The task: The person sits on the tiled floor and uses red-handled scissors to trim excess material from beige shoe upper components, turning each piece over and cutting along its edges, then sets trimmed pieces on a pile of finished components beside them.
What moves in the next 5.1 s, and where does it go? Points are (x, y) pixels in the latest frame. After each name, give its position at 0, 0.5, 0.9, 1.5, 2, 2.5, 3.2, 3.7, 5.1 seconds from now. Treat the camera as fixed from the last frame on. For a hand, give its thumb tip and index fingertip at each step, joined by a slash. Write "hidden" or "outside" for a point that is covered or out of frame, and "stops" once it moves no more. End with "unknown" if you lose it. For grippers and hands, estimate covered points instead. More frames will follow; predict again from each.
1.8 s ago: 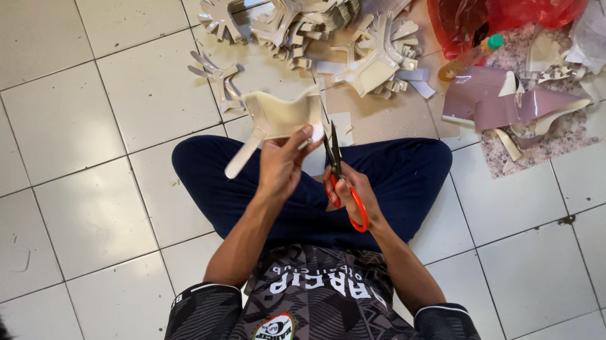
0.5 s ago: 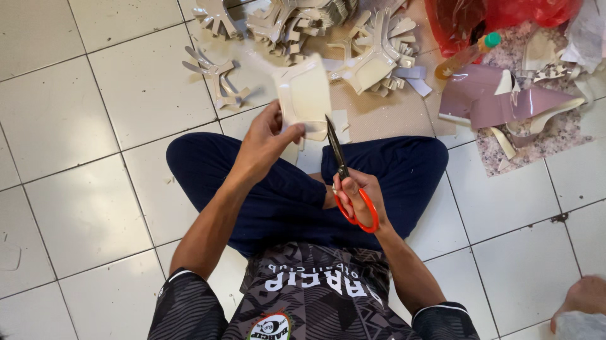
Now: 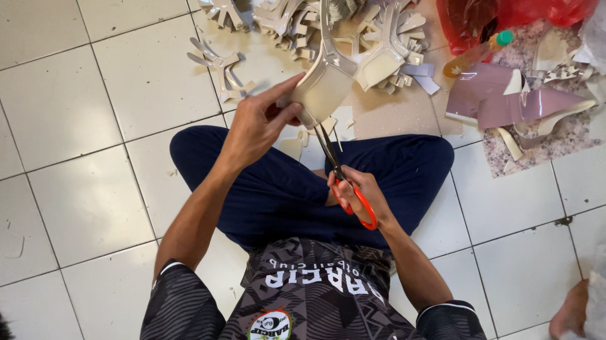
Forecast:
red-handled scissors: (342, 178) (344, 175) (346, 175) (342, 177) (342, 170) (344, 174) (347, 179) (345, 176) (355, 172)
beige shoe upper piece: (324, 80) (334, 90) (344, 94) (334, 87) (336, 92) (325, 101) (323, 112) (327, 126) (299, 132)
left hand: (298, 108)/(301, 71) (312, 117)/(317, 80) (315, 121)/(319, 88) (307, 119)/(312, 96) (317, 134)/(317, 99) (321, 120)/(316, 104) (313, 114)/(315, 96) (311, 119)/(308, 108) (301, 113)/(302, 116)
right hand: (340, 185)/(331, 187) (341, 182)/(333, 184) (338, 180)/(337, 186) (338, 184)/(334, 192) (348, 179)/(330, 180) (344, 177)/(335, 189) (348, 182)/(334, 190) (347, 187)/(330, 182) (350, 180)/(341, 175)

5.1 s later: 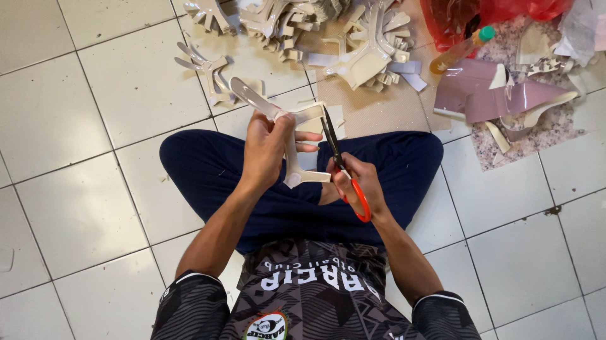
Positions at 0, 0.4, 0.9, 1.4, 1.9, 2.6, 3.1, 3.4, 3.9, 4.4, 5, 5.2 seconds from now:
red-handled scissors: (343, 169) (346, 168) (343, 183) (339, 184) (343, 168) (340, 154) (389, 151) (386, 149) (397, 191) (389, 216) (397, 208) (383, 211)
beige shoe upper piece: (287, 132) (280, 127) (290, 129) (286, 135) (287, 146) (212, 78) stops
beige shoe upper piece: (367, 58) (367, 58) (367, 58) (367, 58) (367, 58) (367, 58) (376, 52) (386, 45) (393, 163) (394, 179) (384, 178) (383, 161)
left hand: (287, 113)/(289, 116) (292, 117)/(290, 112) (298, 133)/(296, 124) (291, 128)/(287, 116) (288, 132)/(283, 122) (192, 65)/(167, 52) (359, 55)/(356, 41) (376, 50)/(377, 37) (386, 148)/(388, 142) (390, 163)/(384, 161) (361, 173)/(359, 153) (357, 157)/(354, 147)
right hand: (338, 177)/(330, 173) (346, 173)/(336, 180) (340, 193)/(337, 193) (339, 195)/(332, 196) (344, 170)/(336, 181) (329, 156)/(330, 158) (379, 148)/(376, 152) (376, 146)/(371, 150) (401, 192)/(382, 190) (407, 207)/(374, 217) (411, 202)/(384, 208) (370, 208)/(380, 201)

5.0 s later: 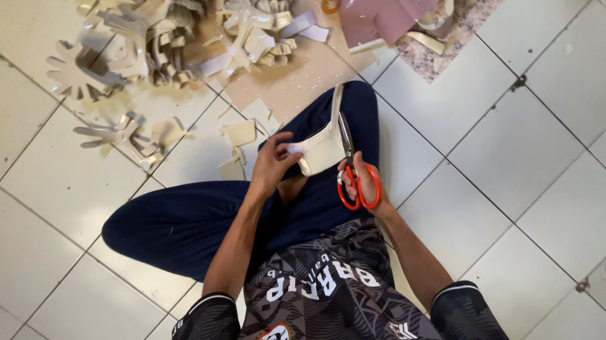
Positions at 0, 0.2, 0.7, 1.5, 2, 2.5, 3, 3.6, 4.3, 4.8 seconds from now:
red-handled scissors: (351, 165) (336, 178) (325, 164) (356, 194) (363, 172) (366, 155) (312, 174) (294, 179) (283, 165) (281, 173)
beige shoe upper piece: (320, 146) (303, 135) (291, 142) (322, 113) (329, 119) (326, 116) (228, 114) (194, 131) (218, 138) (190, 116)
left hand: (301, 152)/(291, 133) (283, 142)/(277, 132) (278, 141)/(274, 132) (341, 128)/(330, 131) (331, 116)/(330, 112) (335, 130)/(318, 125) (260, 126)/(256, 116) (231, 138)/(230, 126) (240, 142)/(250, 138) (220, 144)/(225, 136)
right hand: (361, 153)/(341, 171) (322, 182)/(331, 169) (310, 178)/(329, 152) (366, 179)/(345, 202) (375, 161)/(352, 180) (379, 143)/(355, 163) (311, 177)/(303, 180) (294, 185)/(291, 194) (286, 166)/(281, 177) (286, 180)/(280, 185)

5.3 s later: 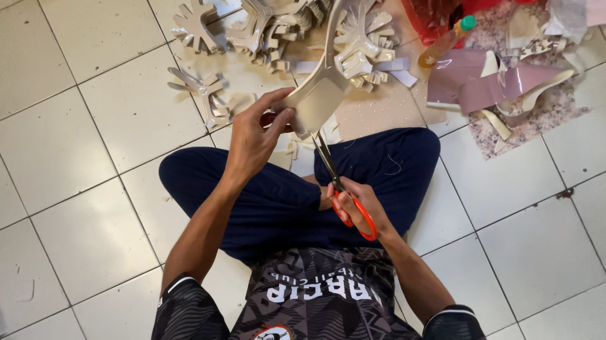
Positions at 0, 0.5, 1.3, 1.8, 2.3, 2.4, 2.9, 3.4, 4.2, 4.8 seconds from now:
red-handled scissors: (339, 188) (339, 183) (338, 182) (343, 176) (340, 175) (341, 175) (341, 182) (343, 172) (345, 175) (350, 175)
beige shoe upper piece: (317, 94) (331, 104) (332, 103) (339, 105) (327, 108) (328, 111) (320, 118) (333, 138) (297, 142) (291, 140)
left hand: (292, 113)/(291, 89) (307, 125)/(309, 99) (305, 131)/(305, 119) (327, 144)/(323, 135) (319, 130)/(313, 108) (320, 133)/(313, 110) (304, 114)/(303, 96) (320, 136)/(317, 125) (298, 125)/(294, 125) (303, 132)/(300, 126)
right hand: (340, 195)/(331, 198) (337, 192)/(330, 193) (337, 192)/(325, 190) (345, 179)/(333, 190) (342, 181)/(330, 187) (342, 178)/(332, 188) (341, 184)/(333, 194) (348, 176)/(333, 184) (345, 186)/(334, 183) (350, 182)/(342, 190)

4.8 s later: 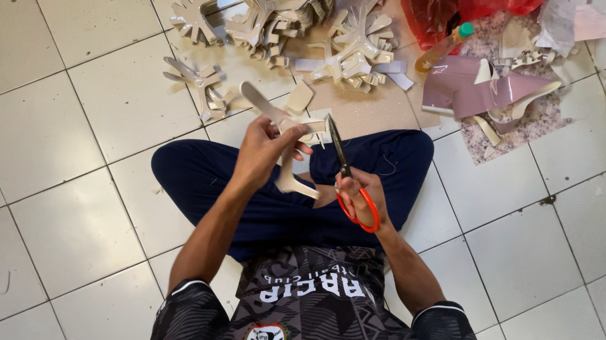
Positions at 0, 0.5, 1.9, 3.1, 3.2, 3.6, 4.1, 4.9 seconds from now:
red-handled scissors: (347, 174) (340, 186) (328, 179) (387, 153) (394, 152) (389, 149) (403, 185) (391, 214)
beige shoe upper piece: (288, 137) (296, 127) (225, 110) (200, 87) stops
beige shoe upper piece: (352, 43) (352, 43) (352, 43) (352, 43) (352, 43) (364, 47) (389, 160) (393, 178)
left hand: (302, 129)/(299, 123) (304, 145)/(290, 128) (219, 104)/(208, 97) (354, 45)/(353, 29) (361, 44)/(358, 29) (367, 47)/(365, 34) (392, 157)/(388, 151) (388, 171)/(386, 168)
right hand: (347, 181)/(338, 189) (340, 198)/(338, 201) (327, 177)/(324, 192) (387, 149)/(377, 162) (395, 147)/(382, 158) (391, 147)/(377, 155) (406, 187)/(386, 188) (409, 208)/(377, 218)

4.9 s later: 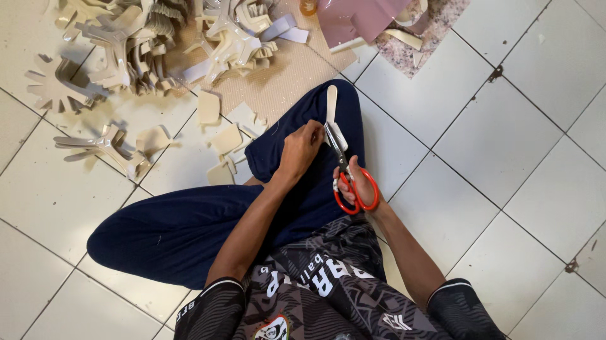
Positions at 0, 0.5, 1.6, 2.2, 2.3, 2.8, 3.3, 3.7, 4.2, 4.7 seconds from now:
red-handled scissors: (345, 169) (333, 165) (351, 167) (349, 193) (349, 192) (350, 161) (329, 180) (268, 184) (261, 183) (250, 170)
beige shoe upper piece: (331, 133) (297, 127) (315, 112) (313, 121) (315, 117) (318, 120) (272, 134) (172, 153) (170, 160) (206, 164)
left hand: (322, 130)/(319, 128) (279, 143)/(273, 132) (314, 151)/(315, 147) (321, 134)/(315, 137) (320, 130)/(315, 128) (318, 113)/(311, 116) (285, 138)/(274, 133) (206, 142)/(190, 139) (192, 151)/(187, 136) (221, 155)/(219, 141)
right hand: (357, 156)/(336, 179) (326, 168)/(324, 168) (353, 165)/(338, 172) (359, 176)/(337, 201) (358, 175)/(339, 199) (364, 146)/(340, 168) (321, 185)/(320, 182) (267, 189)/(261, 193) (257, 193)/(262, 196) (253, 175)/(250, 183)

